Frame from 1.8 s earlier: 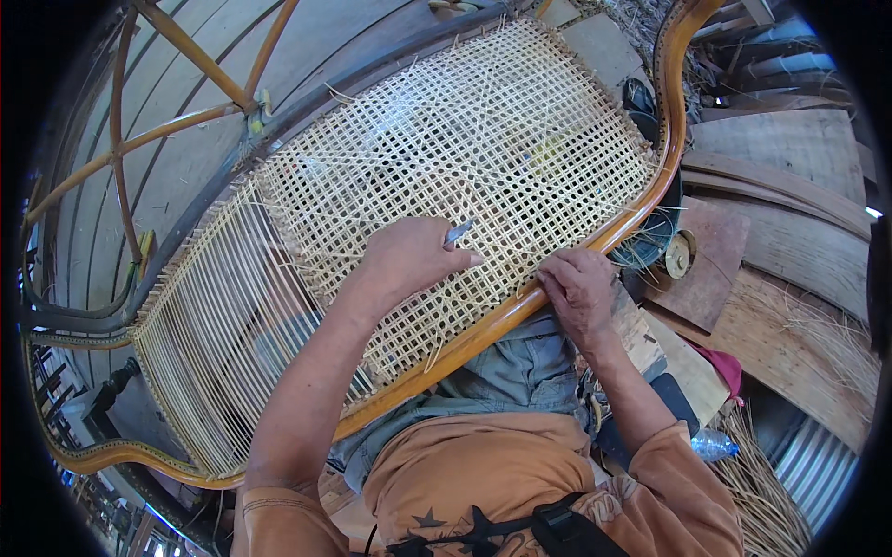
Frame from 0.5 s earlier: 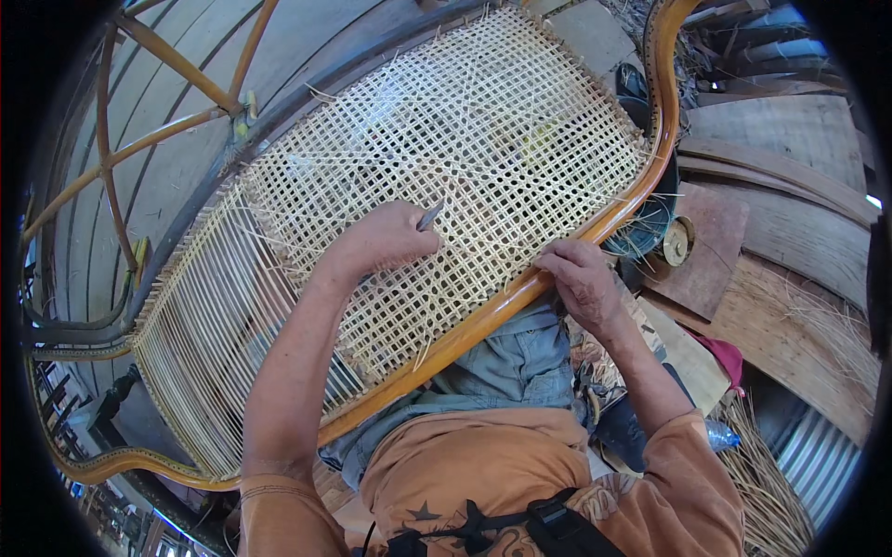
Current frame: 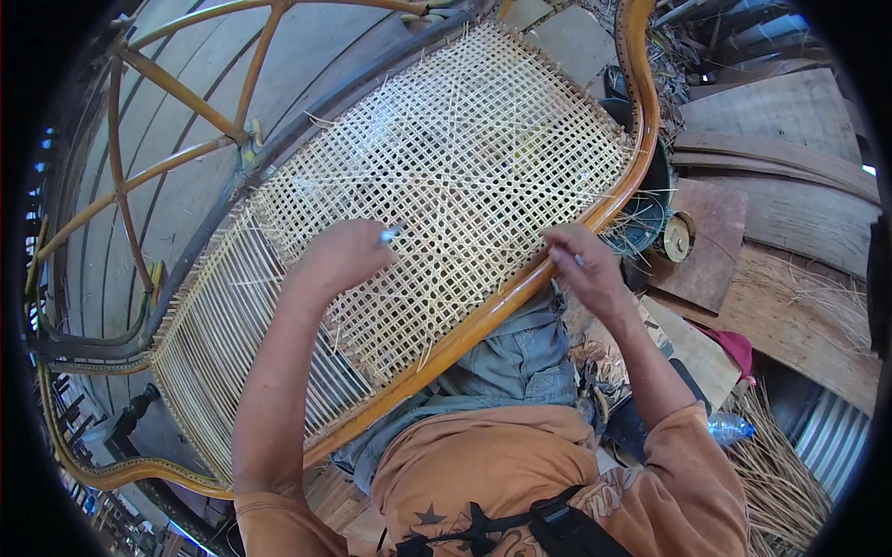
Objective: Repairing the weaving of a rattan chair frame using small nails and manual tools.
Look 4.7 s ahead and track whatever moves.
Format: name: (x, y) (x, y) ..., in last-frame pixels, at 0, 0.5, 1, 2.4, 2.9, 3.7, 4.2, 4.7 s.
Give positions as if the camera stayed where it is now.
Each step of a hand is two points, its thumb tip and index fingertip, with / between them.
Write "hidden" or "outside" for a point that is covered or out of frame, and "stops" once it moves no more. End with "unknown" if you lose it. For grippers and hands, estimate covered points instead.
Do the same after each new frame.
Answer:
small knife with black handle: (386, 235) (411, 410) (467, 379) (464, 352) (495, 341) (542, 321) (535, 337) hidden
long thin rattan strand: hidden hidden hidden (648, 193) (662, 255) (640, 209) (738, 254) (622, 268)
left hand: (391, 251)/(370, 247) (435, 363)/(443, 375) (492, 385)/(481, 377) (485, 362)/(475, 366) (576, 353)/(559, 352) (565, 319)/(552, 334) (585, 299)/(575, 312) (621, 320)/(614, 315)
right hand: (556, 260)/(545, 243) (578, 275)/(572, 270) (554, 298)/(549, 276) (650, 225)/(650, 229) (673, 291)/(664, 296) (680, 211)/(682, 201) (724, 217)/(715, 221) (598, 352)/(607, 331)

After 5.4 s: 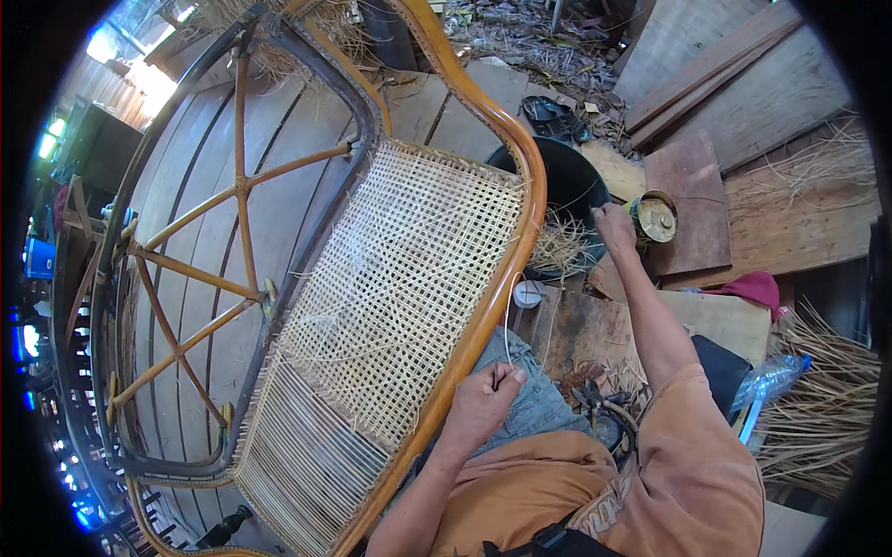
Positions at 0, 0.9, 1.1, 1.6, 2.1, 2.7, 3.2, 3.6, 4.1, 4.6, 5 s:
small knife with black handle: hidden (442, 289) (401, 294) (261, 413) (355, 364) (339, 415) (328, 433) (316, 411) (321, 409) (314, 405) (314, 402)
long thin rattan strand: (510, 299) (519, 283) (465, 247) (404, 311) (562, 202) (390, 375) (392, 384) (387, 358) stops
left hand: (520, 373)/(521, 382) (498, 286)/(482, 270) (425, 266)/(405, 246) (295, 361)/(313, 377) (451, 347)/(424, 301) (336, 372)/(359, 366) (320, 399)/(326, 403) (308, 377)/(314, 382) (312, 375)/(314, 375) stops
right hand: (591, 210)/(599, 218) (535, 239)/(533, 216) (486, 262)/(481, 242) (588, 211)/(590, 205) (621, 215)/(621, 204) (422, 389)/(429, 392) (470, 362)/(478, 360) (478, 332)/(484, 328) (487, 336)/(495, 331) (483, 345)/(494, 348) (483, 339)/(494, 338)

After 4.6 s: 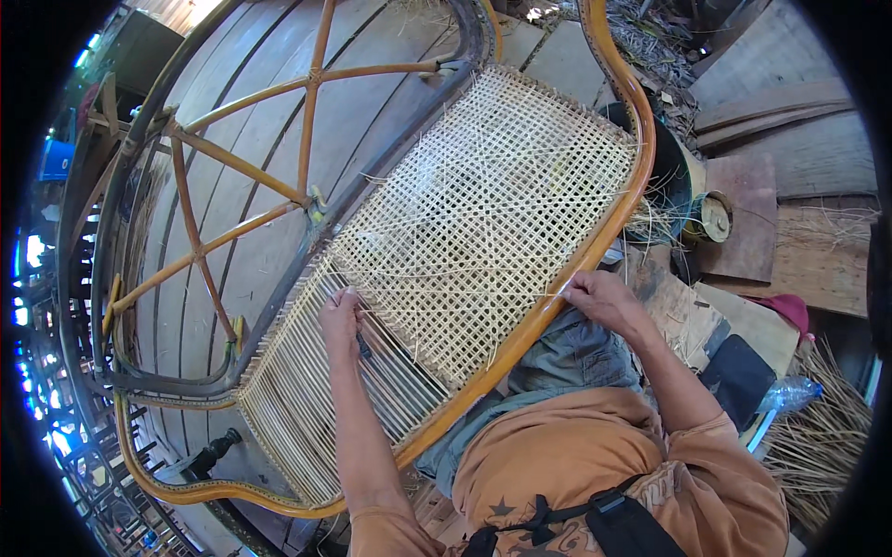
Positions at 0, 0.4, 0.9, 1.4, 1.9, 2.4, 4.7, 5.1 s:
small knife with black handle: (354, 329) (353, 324) (358, 331) (357, 332) (382, 362) (526, 309) (537, 281) (556, 245)
long thin rattan strand: (460, 294) (461, 289) (456, 294) (457, 296) (503, 307) (678, 284) (564, 286) (551, 299)
left hand: (352, 289)/(354, 292) (352, 289)/(356, 294) (358, 292)/(360, 296) (355, 295)/(358, 299) (387, 317)/(387, 319) (540, 318)/(527, 310) (545, 294)/(534, 304) (559, 263)/(537, 269)
right hand: (570, 289)/(576, 295) (568, 283)/(576, 285) (572, 288)/(580, 287) (570, 289)/(577, 291) (668, 231)/(658, 237) (813, 194)/(805, 172) (579, 288)/(585, 293) (546, 310)/(552, 311)

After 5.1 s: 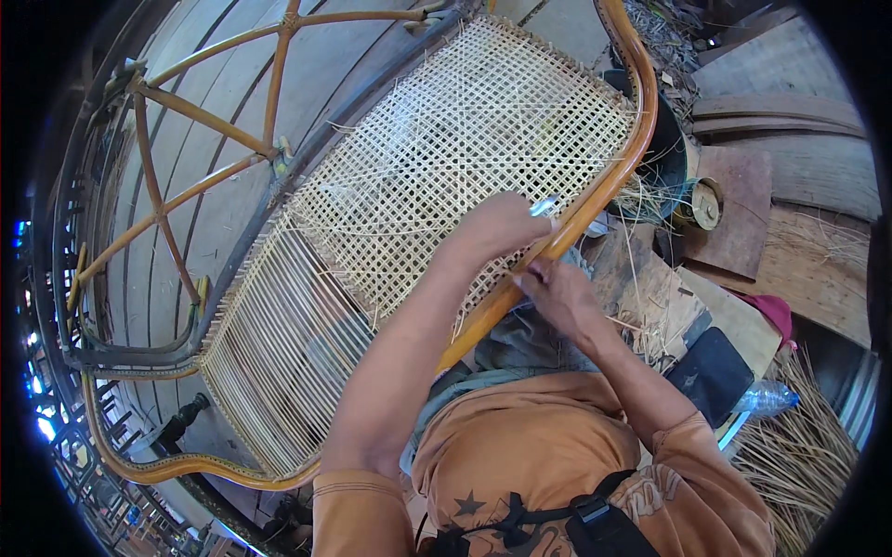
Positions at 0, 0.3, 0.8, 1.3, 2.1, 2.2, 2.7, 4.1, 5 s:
small knife with black handle: (537, 209) (443, 250) (444, 223) (433, 207) (433, 209) (328, 218) (413, 227) (410, 207) (384, 244)
long thin rattan strand: (527, 267) (519, 259) (534, 263) (525, 254) (525, 253) (527, 258) (612, 278) (610, 288) (603, 271)
left hand: (538, 229)/(513, 233) (477, 244)/(463, 248) (498, 245)/(493, 245) (492, 241)/(488, 239) (499, 247)/(483, 236) (444, 245)/(413, 239) (476, 243)/(471, 243) (480, 240)/(468, 232) (465, 252)/(445, 251)
right hand: (520, 279)/(526, 280) (536, 267)/(541, 275) (539, 265)/(543, 275) (531, 260)/(537, 264) (529, 258)/(538, 259) (524, 240)/(532, 237) (519, 269)/(526, 271) (522, 256)/(523, 250) (504, 256)/(511, 259)

